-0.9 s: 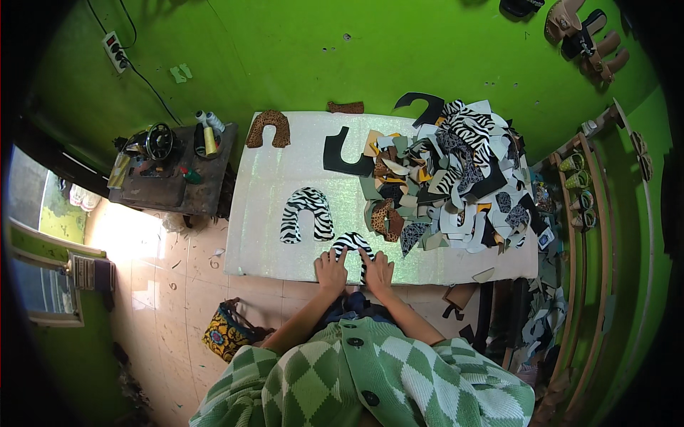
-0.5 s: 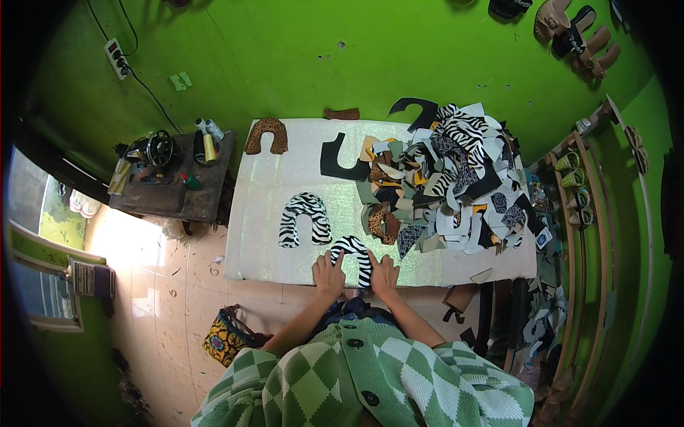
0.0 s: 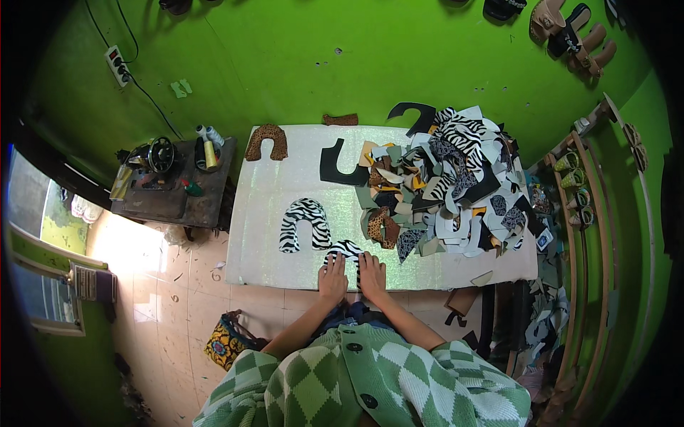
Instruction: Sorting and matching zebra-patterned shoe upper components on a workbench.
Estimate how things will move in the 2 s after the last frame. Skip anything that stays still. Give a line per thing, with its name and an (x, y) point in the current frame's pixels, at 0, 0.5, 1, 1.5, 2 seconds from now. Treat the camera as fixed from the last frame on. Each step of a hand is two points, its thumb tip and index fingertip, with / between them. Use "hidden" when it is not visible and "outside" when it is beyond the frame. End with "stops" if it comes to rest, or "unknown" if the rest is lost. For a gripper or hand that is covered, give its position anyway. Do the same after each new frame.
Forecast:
zebra-patterned U-shaped shoe upper: (345, 251) (345, 253) (353, 256) (310, 221) (313, 215)
left hand: (344, 276)/(342, 258) (335, 281)/(322, 262) (337, 277)/(332, 272) (293, 242)/(289, 238) (290, 237)/(285, 234)
right hand: (364, 271)/(362, 256) (359, 274)/(370, 257) (375, 269)/(378, 265) (332, 235)/(335, 231) (329, 228)/(333, 225)

